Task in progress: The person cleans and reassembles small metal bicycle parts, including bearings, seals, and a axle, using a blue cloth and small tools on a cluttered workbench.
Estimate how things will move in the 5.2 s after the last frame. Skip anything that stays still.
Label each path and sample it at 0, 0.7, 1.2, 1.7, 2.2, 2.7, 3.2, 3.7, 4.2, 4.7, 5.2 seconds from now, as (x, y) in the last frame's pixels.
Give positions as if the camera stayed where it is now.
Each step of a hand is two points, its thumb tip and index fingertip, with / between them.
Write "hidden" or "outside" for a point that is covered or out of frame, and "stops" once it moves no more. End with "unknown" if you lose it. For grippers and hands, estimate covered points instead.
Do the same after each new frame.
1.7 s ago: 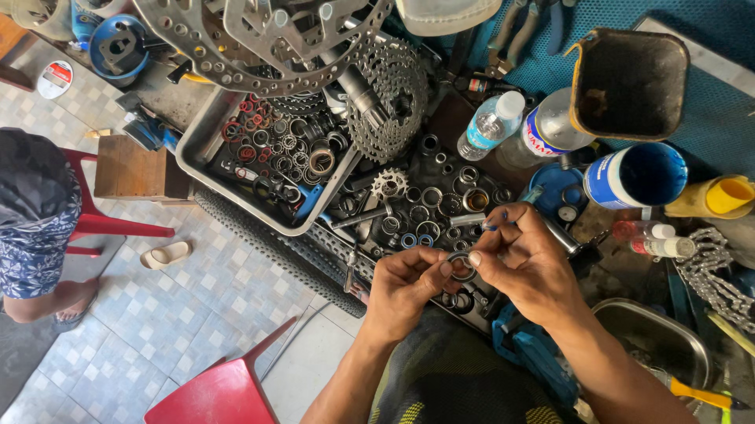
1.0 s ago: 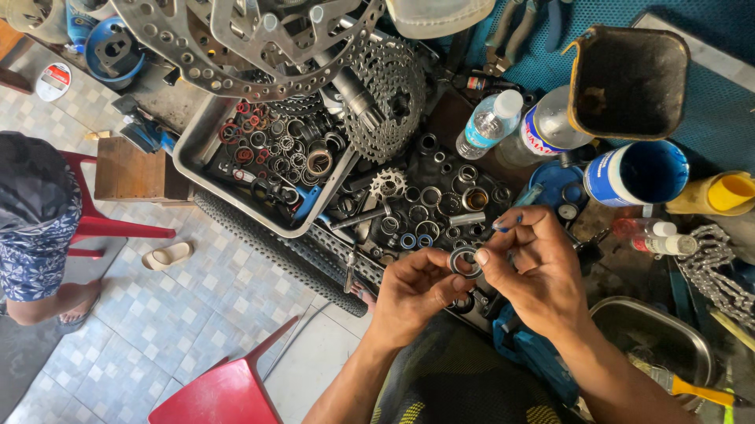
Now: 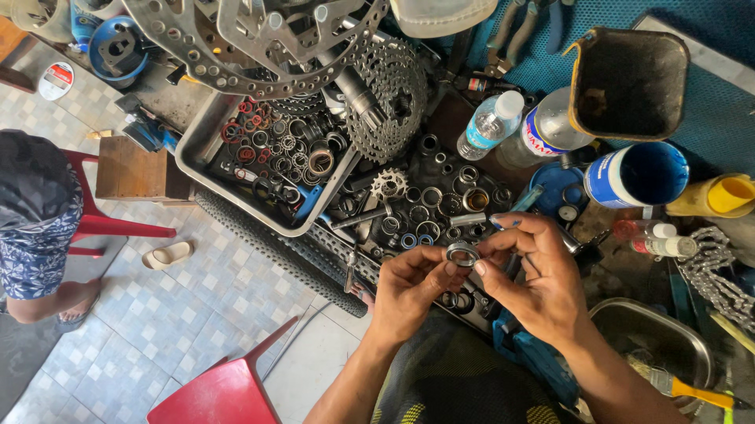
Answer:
small steel ring bearing: (461, 256) (434, 259) (451, 248) (446, 250) (450, 247) (444, 248) (437, 250) (433, 251) (438, 252) (446, 246) (445, 247)
left hand: (448, 266)/(456, 263) (409, 240)/(431, 250) (436, 254)/(446, 253) (437, 257)/(446, 255) (444, 262)/(449, 258) (432, 258)/(438, 250) (427, 259)/(434, 256) (422, 260)/(428, 255) (422, 250)/(430, 255) (433, 257)/(442, 249) (439, 261)/(445, 260)
right hand: (481, 271)/(498, 221) (489, 273)/(492, 231) (486, 287)/(469, 242) (478, 274)/(461, 230) (476, 272)/(468, 220) (567, 247)/(575, 199) (648, 213)/(654, 191) (653, 214)/(647, 180) (573, 234)/(571, 185) (489, 292)/(467, 226) (477, 287)/(455, 229)

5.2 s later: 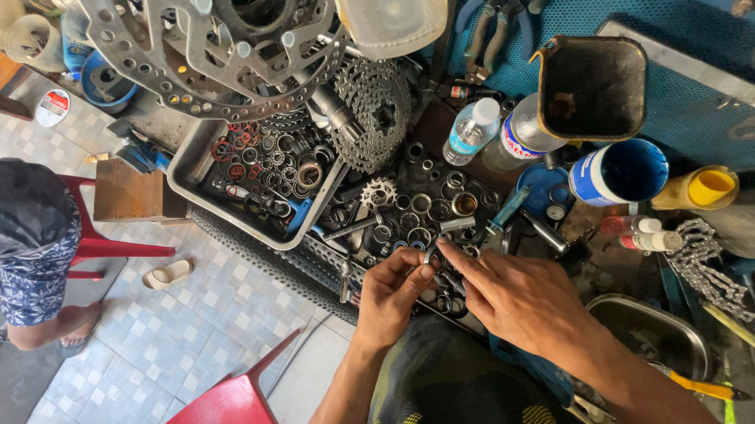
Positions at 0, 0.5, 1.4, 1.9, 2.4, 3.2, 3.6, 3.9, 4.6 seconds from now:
small steel ring bearing: (434, 256) (429, 259) (432, 251) (434, 254) (426, 250) (432, 245) (437, 249) (438, 244) (419, 238)
left hand: (429, 270)/(435, 268) (421, 266)/(429, 266) (419, 262)/(428, 254) (426, 266)/(434, 261) (418, 263)/(427, 255) (421, 257)/(426, 247) (427, 262)/(433, 251) (432, 256)/(438, 248) (411, 249)/(415, 240)
right hand: (469, 294)/(442, 238) (473, 293)/(435, 247) (468, 295)/(453, 240) (458, 288)/(444, 229) (461, 295)/(442, 250) (469, 292)/(455, 236) (457, 284)/(445, 223) (476, 271)/(449, 230) (520, 210)/(514, 184)

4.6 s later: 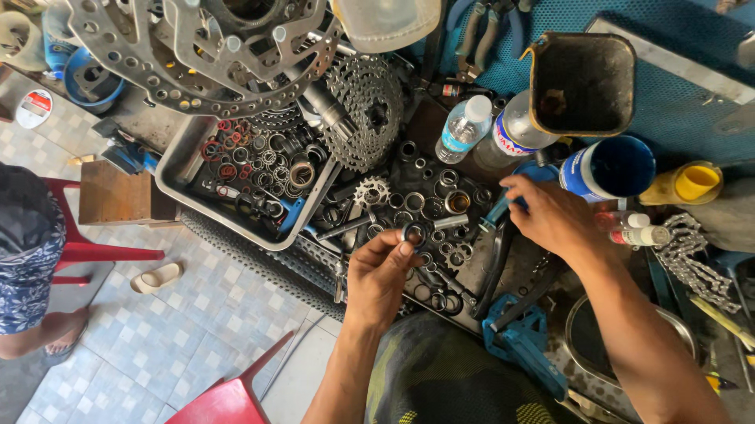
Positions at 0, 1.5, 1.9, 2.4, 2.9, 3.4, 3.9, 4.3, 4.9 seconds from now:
small steel ring bearing: (414, 234) (407, 241) (408, 242) (409, 246) (425, 247) (425, 251) (421, 252) (430, 257) (428, 261)
thin black bearing seal: hidden hidden hidden (488, 187) (442, 245) (426, 250) (422, 250) (430, 257) (428, 261)
left hand: (406, 246)/(410, 237) (397, 253)/(403, 247) (399, 254)/(405, 248) (401, 255)/(406, 249) (409, 256)/(418, 252) (417, 263)/(422, 254) (416, 263)/(421, 254) (418, 265)/(424, 261) (416, 266)/(424, 261)
right hand: (513, 207)/(508, 181) (487, 206)/(482, 175) (490, 208)/(485, 180) (492, 205)/(489, 177) (450, 259)/(448, 235) (439, 276)/(431, 252) (437, 281)/(423, 251) (448, 255)/(446, 204) (440, 259)/(443, 220)

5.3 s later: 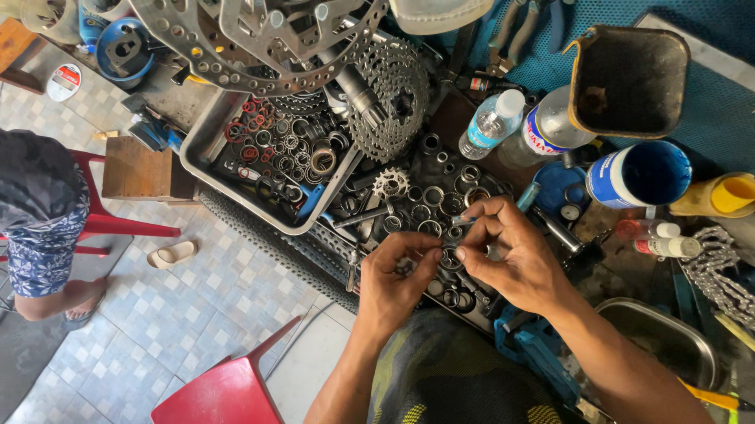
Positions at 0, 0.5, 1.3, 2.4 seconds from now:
small steel ring bearing: (451, 257) (451, 259) (449, 260) (477, 225)
thin black bearing seal: (451, 257) (451, 259) (449, 260) (477, 225)
left hand: (438, 255)/(435, 241) (412, 236)/(407, 234) (448, 273)/(443, 272) (457, 225)/(471, 225)
right hand: (463, 256)/(467, 218) (462, 263)/(465, 221) (468, 264)/(479, 216) (490, 248)/(490, 225)

